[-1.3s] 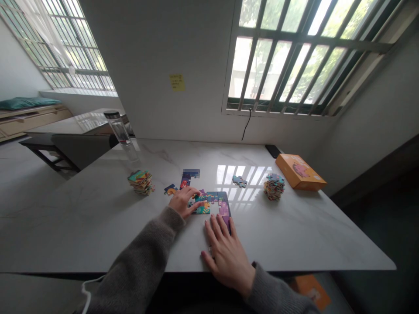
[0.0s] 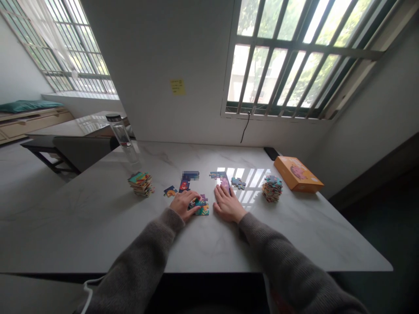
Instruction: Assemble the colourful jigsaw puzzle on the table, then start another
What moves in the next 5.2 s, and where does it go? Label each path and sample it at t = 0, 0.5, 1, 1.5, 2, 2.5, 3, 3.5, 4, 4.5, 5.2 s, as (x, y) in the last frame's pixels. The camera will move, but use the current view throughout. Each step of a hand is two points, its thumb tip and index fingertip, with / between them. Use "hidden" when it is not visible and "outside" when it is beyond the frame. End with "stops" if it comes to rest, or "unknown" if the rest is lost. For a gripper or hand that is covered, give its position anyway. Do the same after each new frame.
purple and teal puzzle piece: (203, 198) (211, 204) (211, 207) (212, 208) stops
left hand: (199, 206)/(200, 200) (207, 212)/(207, 205) (202, 214)/(204, 209) (199, 214)/(200, 211) (208, 216)/(211, 208) (208, 214)/(211, 209) (207, 215)/(213, 210) (194, 199)/(199, 192) (190, 192)/(192, 185) (188, 191)/(192, 183) (205, 206)/(208, 201)
right hand: (214, 204)/(214, 189) (213, 213)/(209, 200) (218, 211)/(213, 207) (215, 215)/(209, 211) (218, 213)/(212, 201) (221, 214)/(214, 206) (220, 214)/(215, 207) (221, 215)/(217, 208) (215, 216)/(211, 210) (216, 216)/(210, 213) (237, 210)/(232, 206)

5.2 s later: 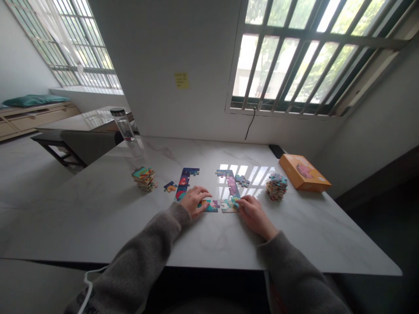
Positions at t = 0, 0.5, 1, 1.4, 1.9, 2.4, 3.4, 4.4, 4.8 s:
white and teal puzzle piece: hidden hidden hidden hidden (243, 184) (243, 184) (216, 190) (221, 205) (221, 206)
dark teal puzzle piece: hidden hidden hidden (245, 187) (250, 196) (255, 199) stops
left hand: (208, 202)/(211, 196) (210, 210)/(214, 206) (188, 187)/(194, 185) (175, 185)/(179, 179) (179, 185)/(183, 181) (186, 190)/(190, 187) (216, 193)/(215, 189) (217, 212)/(220, 204) (217, 211)/(220, 204)
right hand: (240, 206)/(235, 202) (237, 213)/(231, 206) (244, 187)/(236, 178) (247, 193)/(243, 185) (253, 194)/(245, 187) (245, 186)/(244, 185) (217, 193)/(214, 181) (225, 212)/(220, 201) (230, 211)/(225, 201)

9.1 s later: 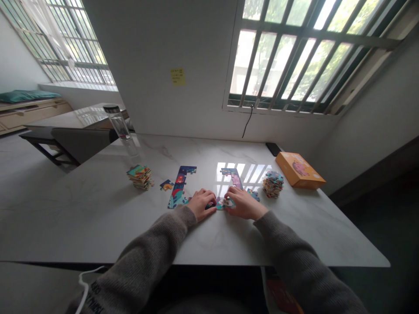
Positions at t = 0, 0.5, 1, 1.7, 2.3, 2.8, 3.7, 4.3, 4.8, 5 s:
left hand: (217, 209)/(216, 205) (216, 209)/(216, 205) (221, 211)/(227, 204) (227, 220)/(233, 209) (227, 221)/(233, 210) (226, 221)/(233, 210) (178, 205)/(179, 198) (195, 195)/(197, 189) (201, 189)/(204, 188) (202, 190)/(205, 190)
right hand: (227, 209)/(225, 201) (227, 209)/(223, 199) (247, 209)/(241, 204) (241, 210)/(235, 207) (238, 209)/(233, 206) (241, 213)/(231, 207) (240, 214)/(231, 207) (256, 205)/(249, 196) (255, 201)/(251, 193) (256, 199)/(254, 191)

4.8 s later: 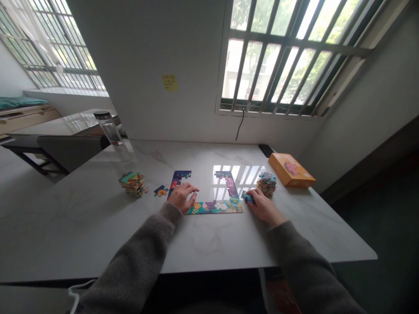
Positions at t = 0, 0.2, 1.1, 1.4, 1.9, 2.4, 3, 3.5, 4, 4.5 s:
blue puzzle piece with orange figure: (161, 191) (161, 191) (161, 191) (161, 191) (161, 191) (162, 190) (163, 188) (198, 197) (203, 185) (196, 174)
dark teal puzzle piece: (248, 197) (250, 198) (207, 195) (206, 195) (209, 193) stops
left hand: (195, 193)/(198, 192) (196, 194)/(200, 194) (205, 203)/(204, 189) (203, 202)/(203, 190) (188, 191)/(192, 187) (163, 193)/(165, 187) (166, 189)/(164, 180) (193, 203)/(196, 203) (185, 186)/(188, 178) (190, 182)/(190, 176)
right hand: (250, 202)/(246, 194) (250, 201)/(248, 192) (210, 192)/(211, 190) (209, 202)/(206, 191) (212, 200)/(209, 187) (214, 196)/(212, 189) (213, 199)/(211, 191) (204, 204)/(198, 198) (208, 189)/(204, 184) (198, 176)/(194, 173)

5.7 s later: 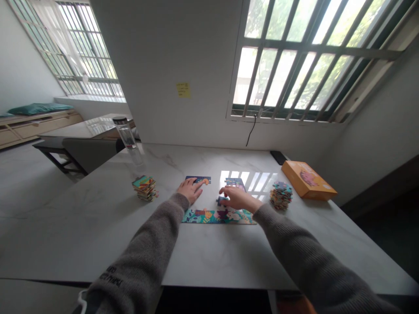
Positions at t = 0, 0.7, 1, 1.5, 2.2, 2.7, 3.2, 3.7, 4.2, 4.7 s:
dark teal puzzle piece: (223, 201) (216, 184) (215, 179) stops
dark blue patterned puzzle piece: (260, 206) (260, 206) hidden hidden hidden (261, 206) (262, 207) (241, 201) (225, 201) (225, 202)
left hand: (201, 190)/(204, 181) (201, 189)/(204, 181) (201, 189)/(204, 181) (201, 189)/(204, 182) (201, 189)/(204, 182) (199, 187)/(201, 185) (200, 189)/(203, 188) (215, 197)/(218, 190) (224, 209)/(226, 195) (222, 208)/(225, 195)
right hand: (221, 202)/(219, 195) (217, 190)/(215, 181) (216, 183)/(214, 176) (214, 183)/(211, 180) (232, 180)/(224, 177) (262, 207)/(256, 200) (263, 209)/(260, 201) (242, 197)/(243, 197) (227, 196)/(228, 196) (228, 208)/(224, 199)

